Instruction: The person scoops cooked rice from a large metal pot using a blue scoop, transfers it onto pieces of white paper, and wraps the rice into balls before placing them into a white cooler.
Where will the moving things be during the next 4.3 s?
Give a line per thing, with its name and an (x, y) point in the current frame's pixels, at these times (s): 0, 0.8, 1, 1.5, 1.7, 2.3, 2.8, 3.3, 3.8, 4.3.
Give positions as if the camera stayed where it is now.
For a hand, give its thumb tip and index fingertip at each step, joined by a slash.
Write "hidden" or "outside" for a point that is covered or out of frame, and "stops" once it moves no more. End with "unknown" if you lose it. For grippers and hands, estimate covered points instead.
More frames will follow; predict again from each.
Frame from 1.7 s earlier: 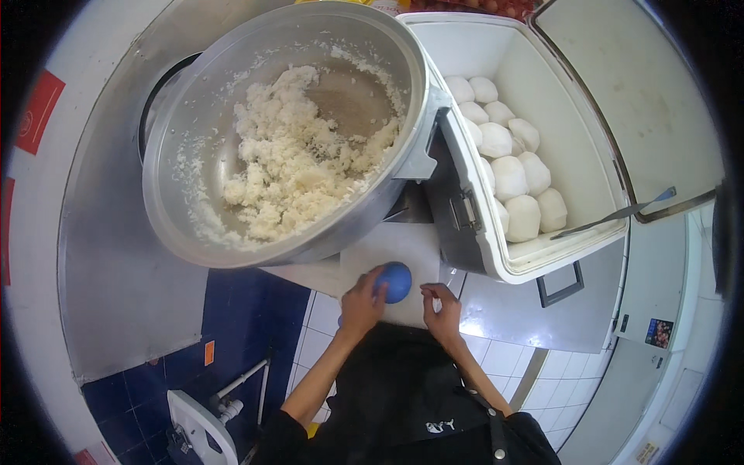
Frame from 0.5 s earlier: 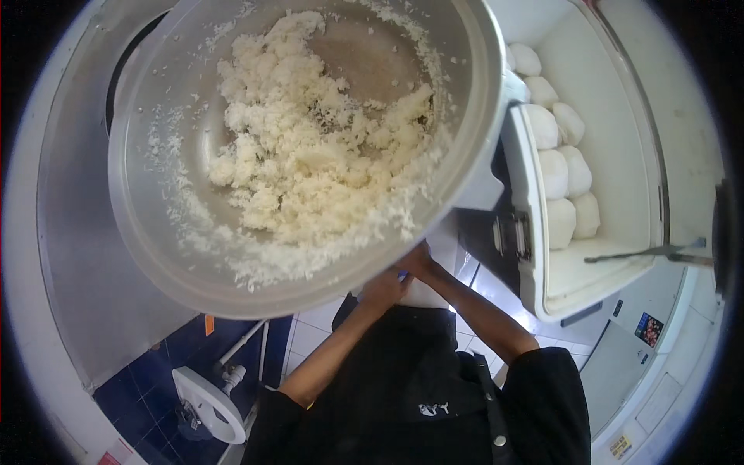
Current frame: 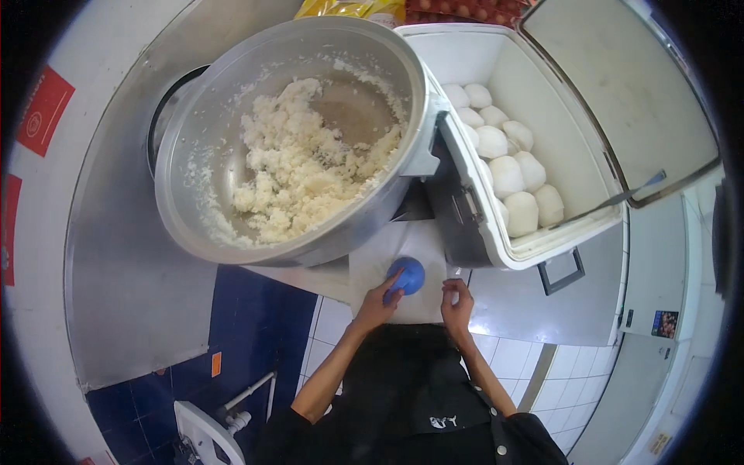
blue plastic scoop: (405, 277) (317, 137) (343, 136) stops
white paper wrapper with rice portion: (398, 267) (398, 267) (398, 267) (400, 280) (402, 280) (402, 275) (402, 274) (403, 276) (402, 286) (393, 284)
left hand: (402, 292)/(399, 271) (297, 241)/(269, 190) (427, 330)/(428, 312) (388, 315)/(385, 313) (384, 297)/(381, 296) (381, 279)/(375, 280) (388, 283)/(386, 277) (393, 300)/(393, 287) (397, 321)/(396, 317) (395, 317)/(394, 312)
right hand: (450, 288)/(447, 284) (430, 323)/(426, 314) (427, 321)/(425, 317) (429, 313)/(428, 306) (434, 296)/(435, 296) (436, 297)/(444, 293) (418, 292)/(426, 282) (432, 270)/(434, 259) (431, 271)/(433, 265) (416, 264)/(413, 262)

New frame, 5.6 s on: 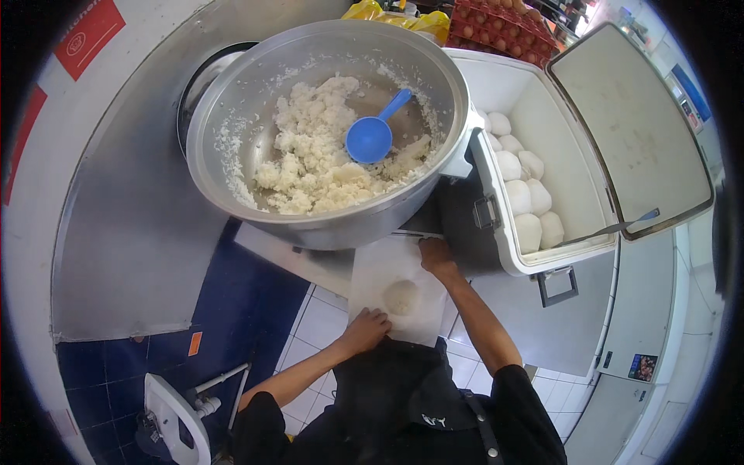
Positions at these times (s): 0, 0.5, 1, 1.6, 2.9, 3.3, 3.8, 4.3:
left hand: (382, 336)/(385, 328) (393, 334)/(394, 317) (379, 334)/(386, 320) (385, 325)/(386, 321) (395, 323)/(395, 318) (400, 316)/(398, 313) (397, 313)/(398, 305) (392, 311)/(394, 304)
right hand: (424, 258)/(423, 247) (423, 260)/(418, 243) (424, 258)/(422, 246) (427, 273)/(422, 250) (414, 265)/(410, 260) (415, 309)/(407, 295) (432, 306)/(426, 299) (421, 318)/(421, 307)

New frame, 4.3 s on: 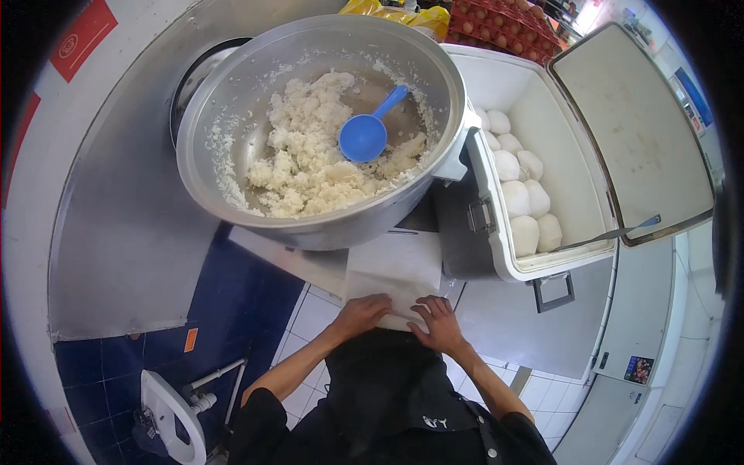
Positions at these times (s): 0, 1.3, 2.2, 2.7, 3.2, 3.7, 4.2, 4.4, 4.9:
white paper wrapper with rice portion: (399, 299) (397, 297) (401, 291) (400, 293) (398, 295) (398, 286) (412, 265) (426, 272) (439, 284)
left hand: (386, 311)/(388, 304) (375, 311)/(382, 296) (388, 288)/(390, 276) (384, 291)/(381, 286) (379, 298)/(382, 294) (392, 293)/(387, 282) (405, 270)/(404, 255) (415, 281)/(413, 261) (410, 274)/(430, 239)
right hand: (416, 319)/(416, 308) (420, 317)/(418, 302) (418, 298)/(421, 268) (417, 292)/(419, 280) (415, 299)/(418, 297) (412, 286)/(420, 279) (425, 272)/(436, 249) (428, 266)/(440, 252) (421, 276)/(436, 263)

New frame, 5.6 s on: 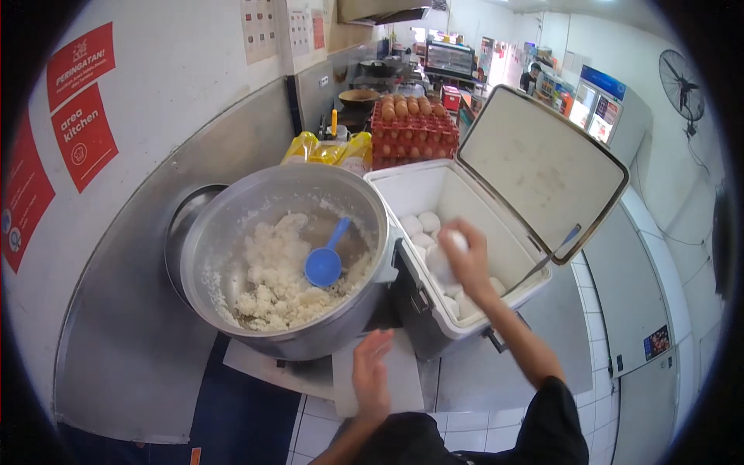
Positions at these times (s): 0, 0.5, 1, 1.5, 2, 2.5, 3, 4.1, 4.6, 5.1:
blue plastic scoop: (325, 263) (325, 263) (323, 273) (306, 265) (301, 321) (320, 299) (307, 310) (335, 249) (272, 251) (281, 272)
white paper wrapper with rice portion: (455, 243) (428, 225) (413, 236) hidden hidden hidden hidden hidden hidden hidden
left hand: (381, 363)/(375, 332) (336, 348)/(345, 325) (337, 246)/(327, 241) (295, 267)/(299, 252) (302, 308)/(310, 292) (324, 295)/(321, 283) (314, 318)/(314, 297) (341, 253)/(331, 239) (281, 252)/(266, 247) (287, 274)/(277, 260)
right hand: (442, 235)/(442, 237) (395, 229)/(407, 227) (404, 216)/(400, 224) (396, 219)/(390, 218) (397, 224)/(391, 218) (396, 220)/(390, 216) (394, 221)/(389, 217) (389, 218)/(385, 217) (388, 222)/(384, 221) (372, 220)/(373, 218)

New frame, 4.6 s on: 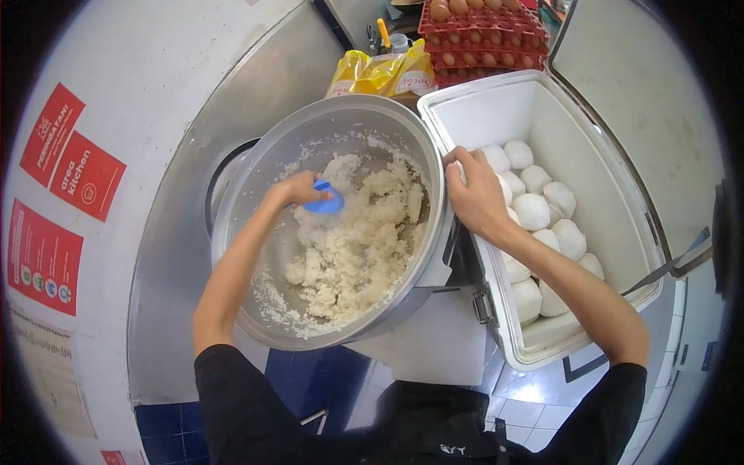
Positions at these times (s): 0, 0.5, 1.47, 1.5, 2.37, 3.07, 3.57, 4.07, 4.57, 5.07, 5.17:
blue plastic scoop: (324, 199) (339, 220) (343, 232) (350, 228) (330, 232) (303, 179) (377, 245) (375, 189) (400, 258) (389, 210) (386, 196)
left hand: (331, 202)/(317, 195) (343, 224)/(331, 207) (346, 240)/(348, 215) (350, 237)/(353, 211) (332, 235)/(329, 214) (298, 175)/(297, 164) (371, 237)/(371, 232) (367, 183)/(365, 180) (387, 242)/(395, 243) (374, 190)/(381, 189) (373, 181)/(377, 181)
right hand: (454, 168)/(451, 164) (433, 165)/(436, 159) (461, 169)/(458, 166) (464, 171)/(461, 168) (461, 170)/(457, 165) (458, 173)/(457, 166) (460, 172)/(458, 167) (463, 173)/(459, 168) stops

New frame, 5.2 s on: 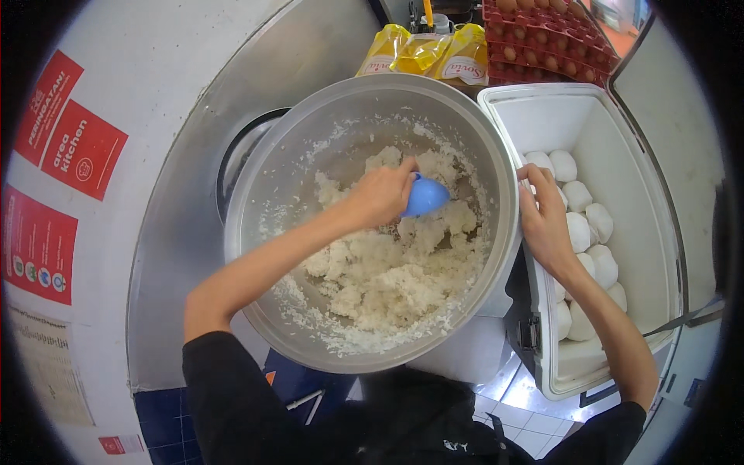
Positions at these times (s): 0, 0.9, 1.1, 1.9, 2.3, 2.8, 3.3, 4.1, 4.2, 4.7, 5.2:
blue plastic scoop: (423, 195) (438, 269) (431, 275) (419, 203) (451, 243) (432, 262) (321, 272) (447, 355) (441, 349) (444, 343) (447, 337)
left hand: (412, 178)/(413, 177) (431, 249)/(437, 254) (420, 258)/(434, 268) (406, 191)/(409, 186) (442, 221)/(443, 223) (428, 237)/(444, 256) (305, 271)/(329, 284) (443, 365)/(439, 345) (444, 370)/(441, 350) (438, 374)/(434, 359) (447, 362)/(446, 346)
right hand: (523, 188)/(517, 182) (518, 186)/(514, 178) (517, 185)/(512, 178) (519, 189)/(513, 183) (523, 193)/(516, 182) (526, 191)/(517, 182) (453, 393)/(455, 389) (452, 374)/(454, 370) (442, 359)/(444, 355) (439, 359)/(437, 346) (453, 340)/(453, 326)

